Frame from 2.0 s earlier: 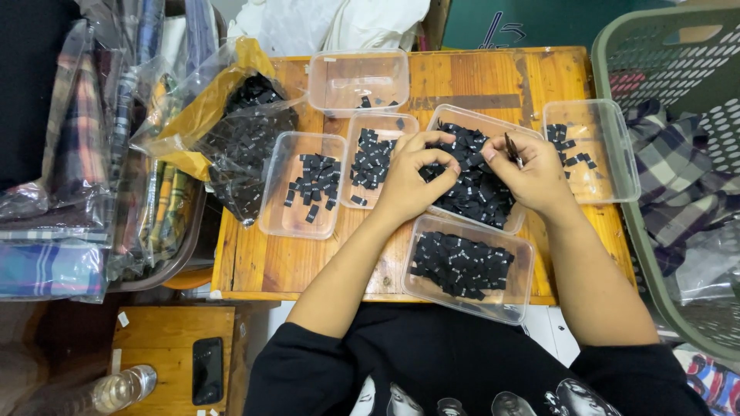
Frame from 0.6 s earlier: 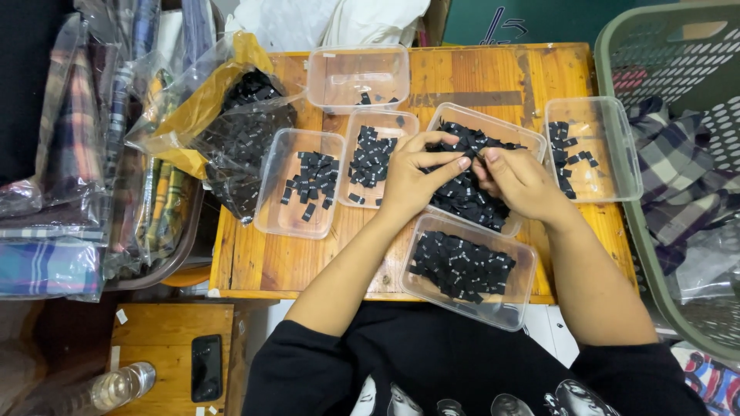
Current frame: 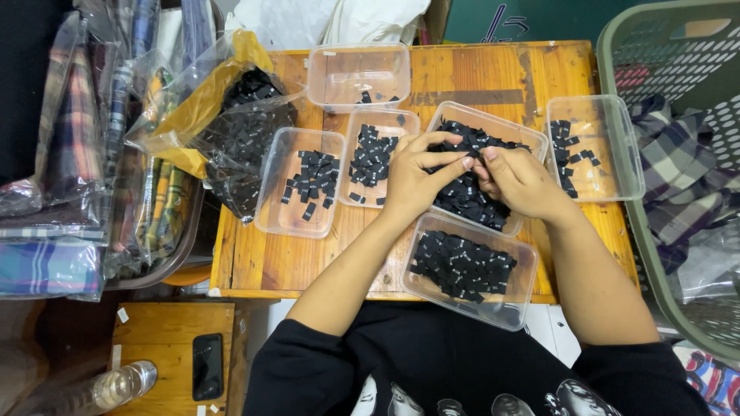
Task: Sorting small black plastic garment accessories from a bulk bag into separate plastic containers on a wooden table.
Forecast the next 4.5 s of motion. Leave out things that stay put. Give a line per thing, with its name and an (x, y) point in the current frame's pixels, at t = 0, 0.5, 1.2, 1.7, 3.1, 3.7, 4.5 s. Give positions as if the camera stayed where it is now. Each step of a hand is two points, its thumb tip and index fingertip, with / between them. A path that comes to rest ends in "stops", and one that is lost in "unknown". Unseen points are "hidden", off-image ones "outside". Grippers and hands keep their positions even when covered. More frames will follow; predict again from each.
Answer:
black thread snips: (482, 161) (482, 160) (484, 159) (480, 160) (482, 159) (499, 136) (509, 165)
right hand: (486, 145)/(483, 185) (483, 146)/(486, 184) (487, 143)/(488, 182) (483, 146)/(488, 185) (484, 146)/(488, 185) (498, 138)/(487, 160) (468, 163)/(472, 157)

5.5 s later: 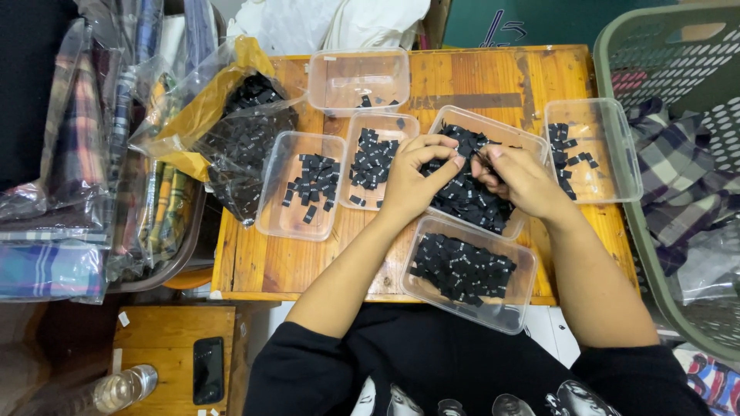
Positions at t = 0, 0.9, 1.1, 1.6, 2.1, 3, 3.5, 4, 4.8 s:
black thread snips: (487, 163) (479, 166) (478, 166) (478, 166) (479, 165) (478, 166) (478, 165) (501, 152) (510, 152)
left hand: (462, 163)/(459, 159) (462, 169)/(460, 166) (462, 169)/(460, 166) (463, 170)/(461, 167) (463, 169)/(461, 165) (465, 172)/(463, 167) (465, 172)/(463, 167) (460, 168)/(462, 164) (298, 140)/(298, 135)
right hand: (492, 147)/(474, 174) (480, 150)/(482, 186) (480, 150)/(484, 186) (479, 150)/(485, 187) (480, 149)/(486, 186) (479, 150)/(486, 186) (479, 149)/(486, 186) (509, 135)/(490, 168) (519, 140)/(502, 170)

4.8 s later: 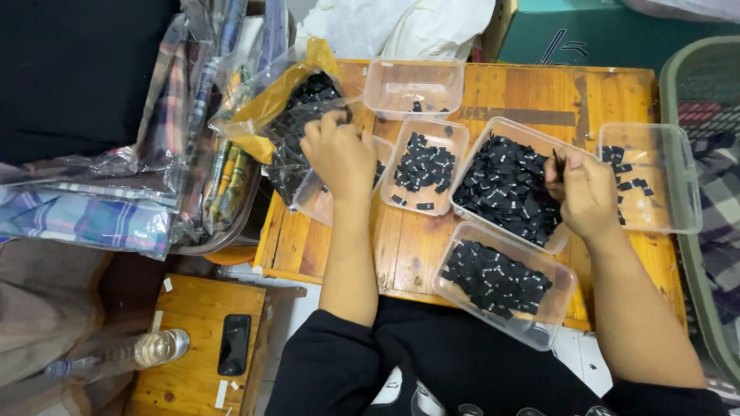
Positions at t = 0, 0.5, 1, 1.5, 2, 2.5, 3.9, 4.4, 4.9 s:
black thread snips: (560, 166) (557, 167) (582, 162) (543, 173) (534, 183) (542, 184) (550, 174) (557, 182) (559, 170)
clear plastic tub full of black labels: (517, 185) (517, 185) (523, 184) (525, 176) (528, 175) (523, 181) stops
left hand: (354, 135)/(354, 131) (450, 149)/(444, 161) (489, 209)/(496, 168) (483, 204)/(484, 189) (477, 196)/(483, 191) (505, 189)/(502, 184) (514, 187)/(514, 169) (510, 189)/(513, 186) (503, 175)/(504, 173)
right hand: (570, 155)/(548, 183) (567, 157)/(543, 182) (614, 150)/(561, 170) (519, 173)/(518, 164) (516, 185)/(516, 181) (519, 181)/(516, 176) (520, 176)/(518, 176) (520, 187)/(517, 189) (571, 151)/(532, 170)

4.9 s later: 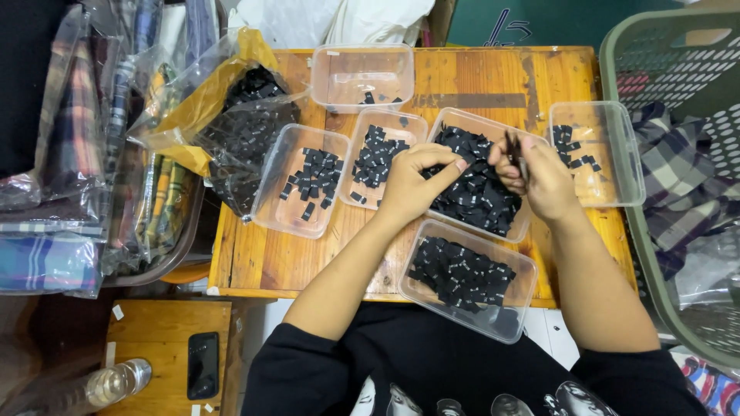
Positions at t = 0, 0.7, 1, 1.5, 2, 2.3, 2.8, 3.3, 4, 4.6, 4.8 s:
black thread snips: (517, 156) (483, 168) (484, 168) (482, 168) (482, 168) (481, 168) (483, 167) (482, 167) (483, 167) (492, 163) (504, 152)
right hand: (527, 136)/(490, 157) (487, 156)/(482, 188) (487, 156)/(484, 188) (485, 155)/(484, 188) (485, 155)/(485, 189) (485, 155)/(487, 190) (486, 154)/(486, 188) (484, 154)/(488, 189) (487, 155)/(488, 188) (498, 147)/(487, 179) (484, 158)/(476, 157)

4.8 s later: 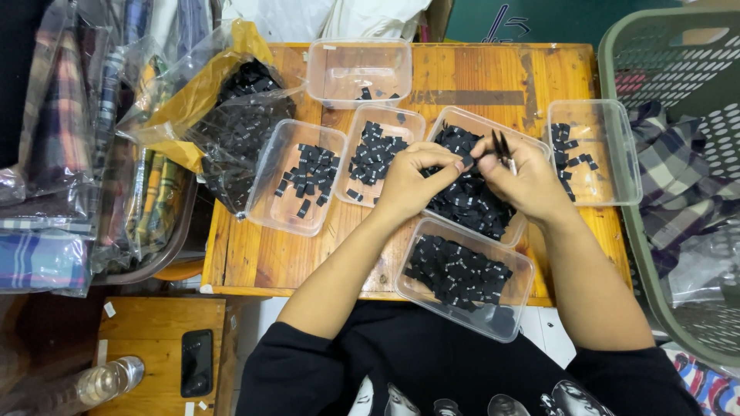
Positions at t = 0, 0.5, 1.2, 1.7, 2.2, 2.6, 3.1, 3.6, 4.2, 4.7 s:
black thread snips: (503, 150) (509, 147) (506, 147) (502, 156) (504, 159) (506, 156) (485, 162) stops
right hand: (483, 156)/(474, 154) (483, 154)/(482, 153) (484, 152)/(481, 154) (468, 168)/(470, 157) (466, 176)/(471, 166) (475, 166)/(474, 159) (489, 149)/(470, 175) (484, 150)/(474, 183) (484, 149)/(484, 185) (483, 148)/(483, 183)

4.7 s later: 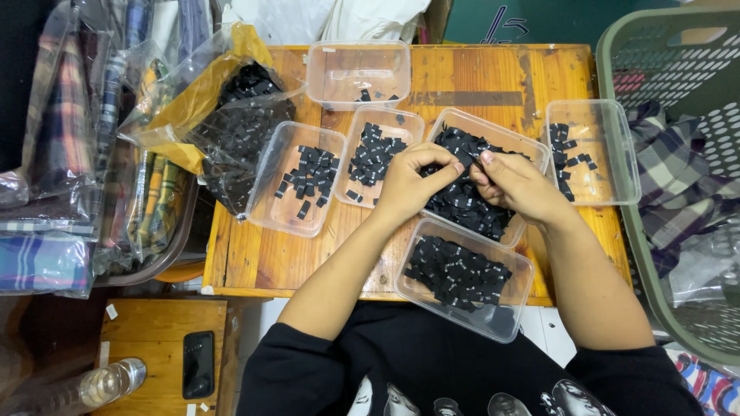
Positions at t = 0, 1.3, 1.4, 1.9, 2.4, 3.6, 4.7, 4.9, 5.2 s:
black thread snips: (481, 164) (490, 163) (487, 164) (494, 163) (493, 160) (505, 152) stops
small black fabric label: hidden hidden hidden hidden hidden (479, 154) (465, 167) stops
left hand: (461, 169)/(460, 167) (398, 138)/(398, 137) (390, 137)/(388, 140) (442, 188)/(443, 173) (439, 192)/(438, 189) (423, 182)/(426, 164) (458, 175)/(460, 170) stops
right hand: (482, 148)/(481, 183) (496, 145)/(486, 181) (495, 147)/(482, 182) (501, 145)/(482, 180) (500, 145)/(476, 178) (478, 155)/(474, 145) (468, 164)/(467, 157) (472, 159)/(469, 153) (472, 158)/(468, 154)

